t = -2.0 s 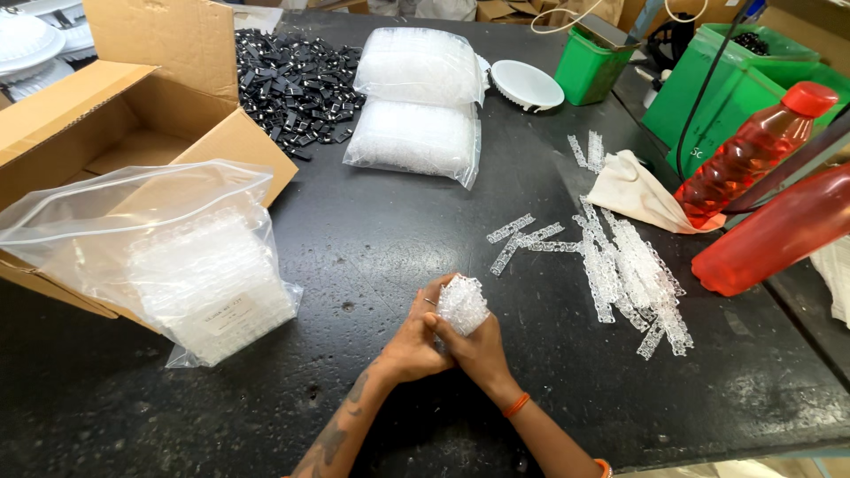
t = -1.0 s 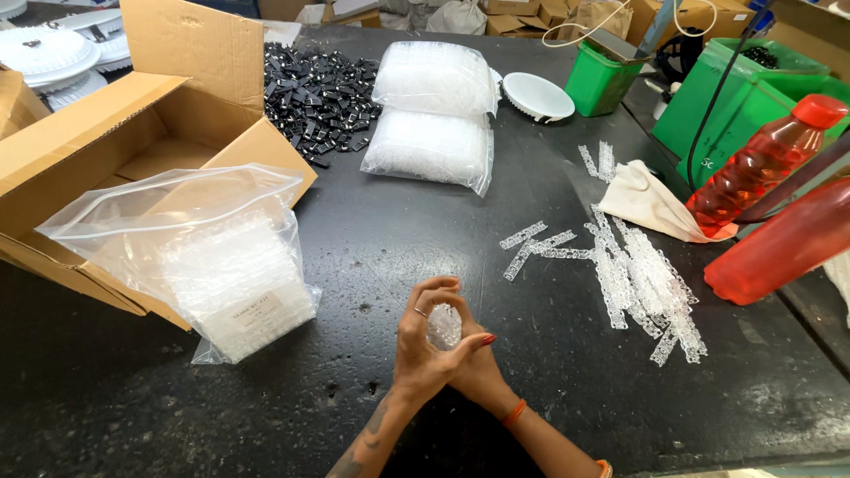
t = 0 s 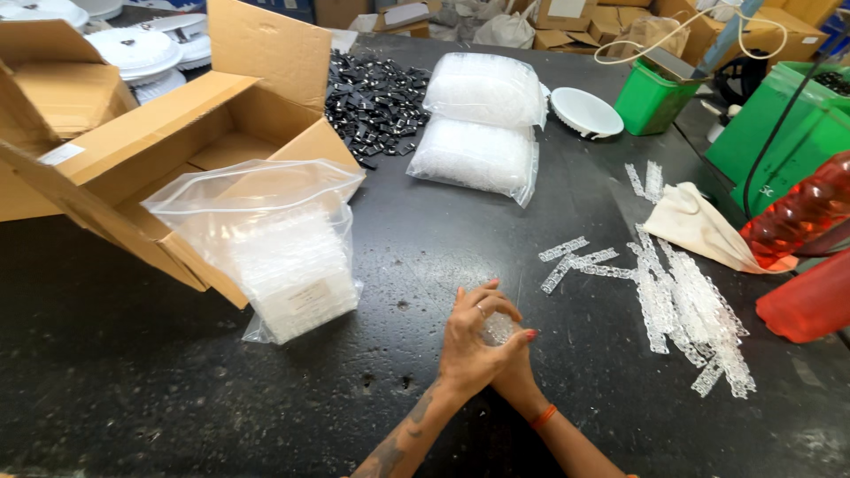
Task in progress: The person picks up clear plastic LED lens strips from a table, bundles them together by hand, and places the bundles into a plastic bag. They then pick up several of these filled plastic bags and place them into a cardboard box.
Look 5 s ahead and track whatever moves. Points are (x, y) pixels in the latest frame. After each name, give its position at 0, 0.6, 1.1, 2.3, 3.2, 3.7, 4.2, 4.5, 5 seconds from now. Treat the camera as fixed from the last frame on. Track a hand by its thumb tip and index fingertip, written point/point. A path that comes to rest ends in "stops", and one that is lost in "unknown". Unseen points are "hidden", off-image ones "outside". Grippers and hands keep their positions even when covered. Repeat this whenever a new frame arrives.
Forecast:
bundle of clear lens strips: (498, 327) (251, 95) (258, 220) hidden hidden hidden hidden hidden hidden
open clear zip bag with label: (276, 248) (293, 257) (292, 257) (311, 240) stops
pile of loose clear lens strips: (688, 308) (688, 308) (688, 308) (692, 300) (582, 299) stops
bundle of clear lens strips: hidden hidden hidden hidden hidden hidden (501, 307) (446, 304) (473, 327)
left hand: (533, 336)/(517, 319) (225, 197)/(222, 181) (209, 237)/(221, 171) (365, 240)/(371, 209) (517, 346)/(515, 333) (534, 322)/(539, 317) (497, 293)/(509, 288) (438, 274)/(447, 294) (466, 302)/(478, 290)
right hand: (469, 342)/(486, 312) (251, 151)/(237, 92) (296, 222)/(265, 204) (669, 305)/(712, 292) (591, 325)/(594, 315) (589, 333)/(570, 332) (566, 326)/(561, 327) (529, 341)/(538, 326) (559, 322)/(549, 313)

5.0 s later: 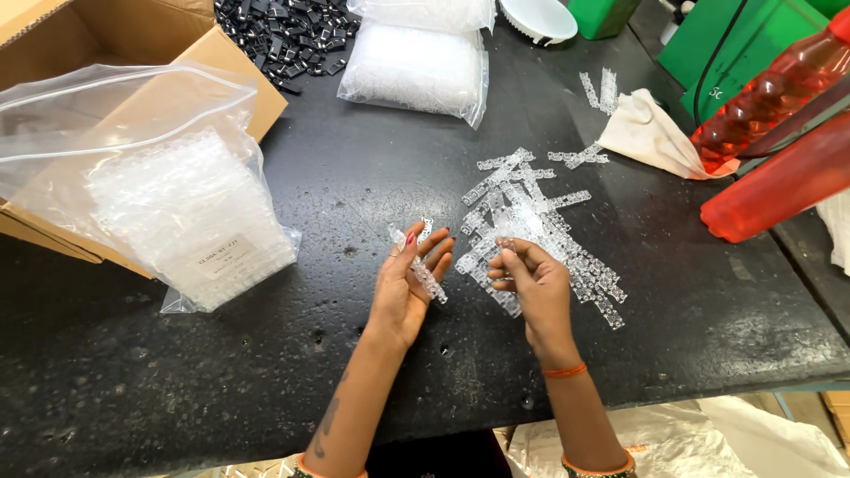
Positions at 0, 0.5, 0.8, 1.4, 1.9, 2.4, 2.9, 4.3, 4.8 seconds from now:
bundle of clear lens strips: (418, 266) (409, 273) (405, 272) (388, 267) (369, 267) (411, 272) (433, 275) (432, 279) (439, 280)
left hand: (408, 240)/(422, 225) (389, 242)/(408, 222) (373, 240)/(403, 225) (391, 243)/(392, 230) (359, 238)/(363, 229) (409, 244)/(417, 235) (430, 252)/(443, 244) (427, 255)/(434, 238) (431, 257)/(440, 242)
right hand: (509, 252)/(499, 243) (488, 239)/(484, 228) (497, 217)/(491, 212) (455, 245)/(431, 219) (478, 224)/(468, 213) (516, 275)/(513, 261) (488, 252)/(482, 230) (522, 293)/(526, 277) (501, 270)/(500, 251)

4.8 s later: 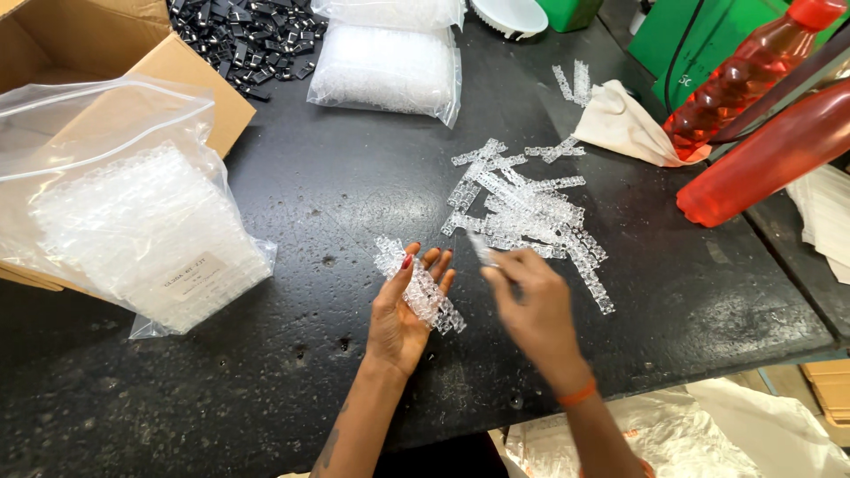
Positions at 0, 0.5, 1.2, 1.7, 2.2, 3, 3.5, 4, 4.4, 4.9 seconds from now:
right hand: (482, 274)/(480, 254) (506, 287)/(503, 259) (531, 304)/(526, 287) (496, 315)/(501, 289) (480, 247)/(481, 228) (495, 279)/(502, 260) (524, 285)/(526, 272) (510, 307)/(513, 286) (513, 307)/(514, 288) (525, 291)/(525, 271)

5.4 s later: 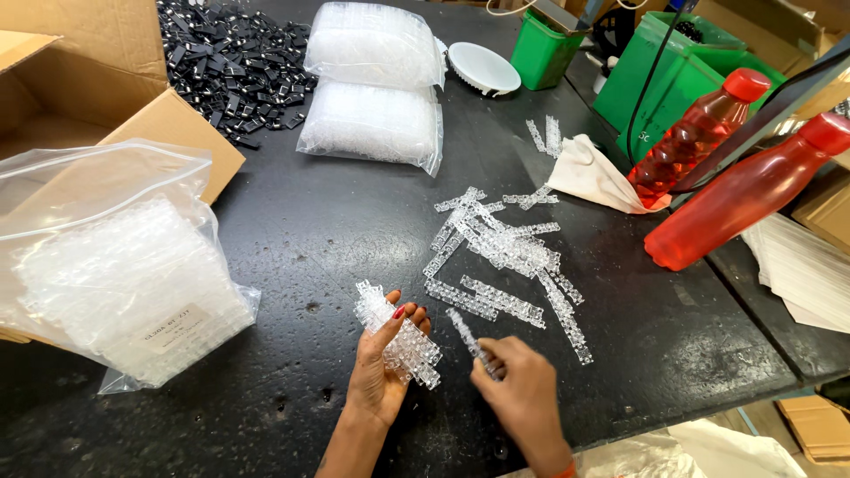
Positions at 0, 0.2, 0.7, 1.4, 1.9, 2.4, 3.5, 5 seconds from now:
right hand: (478, 359)/(482, 339) (460, 339)/(466, 312) (532, 318)/(530, 309) (522, 335)/(530, 310) (516, 324)/(527, 300) (527, 315)/(531, 296) (493, 297)/(494, 286) (491, 337)/(502, 318)

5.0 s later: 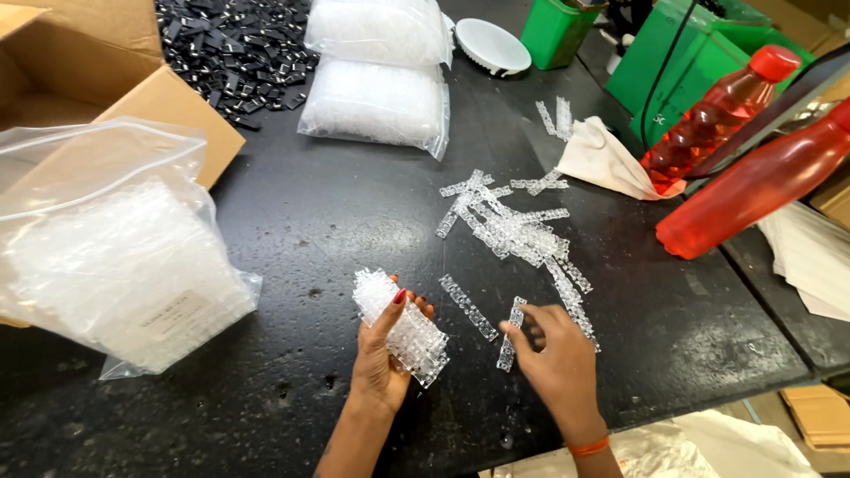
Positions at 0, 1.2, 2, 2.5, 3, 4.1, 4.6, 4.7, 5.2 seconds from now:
bundle of clear lens strips: (402, 328) (410, 337) (407, 333) (406, 335) (409, 332) (388, 328) (391, 332) (391, 332) (51, 28)
left hand: (403, 298)/(395, 282) (413, 305)/(407, 285) (410, 303)/(402, 288) (407, 304)/(399, 286) (418, 315)/(418, 290) (396, 305)/(395, 291) (400, 308)/(397, 294) (401, 308)/(398, 294) (216, 90)/outside
right hand: (500, 329)/(511, 310) (495, 294)/(505, 278) (556, 346)/(559, 324) (557, 339)/(557, 319) (436, 327)/(436, 304) (546, 327)/(550, 305) (518, 348)/(526, 318) stops

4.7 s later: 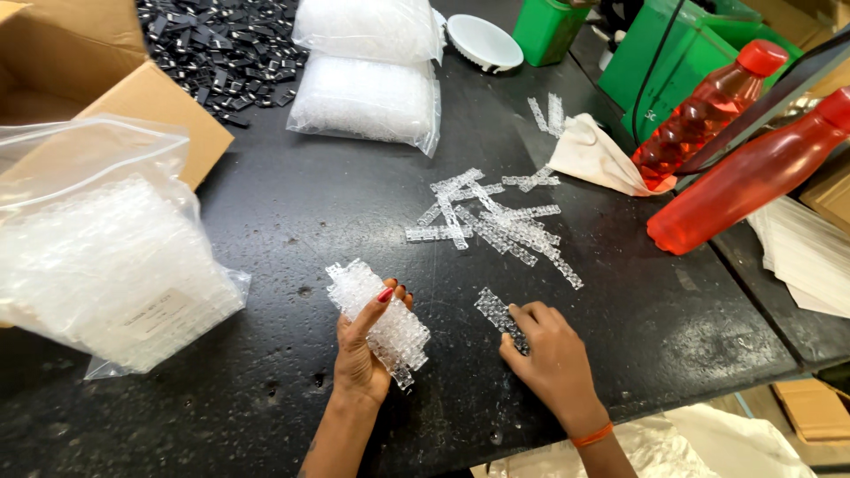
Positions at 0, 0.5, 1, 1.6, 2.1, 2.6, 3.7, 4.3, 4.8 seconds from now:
bundle of clear lens strips: (380, 321) (30, 19) (75, 97) (20, 105) (404, 277) (410, 300) (425, 294) (427, 295) (421, 308)
left hand: (389, 298)/(387, 285) (196, 80)/outside (65, 171)/(36, 15) (17, 187)/(15, 22) (437, 306)/(414, 254) (434, 319)/(408, 255) (446, 324)/(417, 271) (427, 338)/(413, 254) (411, 365)/(371, 255)
right hand: (505, 335)/(513, 309) (504, 333)/(509, 306) (500, 332)/(506, 306) (496, 333)/(503, 304) (388, 287)/(400, 226) (407, 270)/(396, 255) (381, 297)/(416, 242) (387, 315)/(413, 256) (388, 316)/(398, 290)

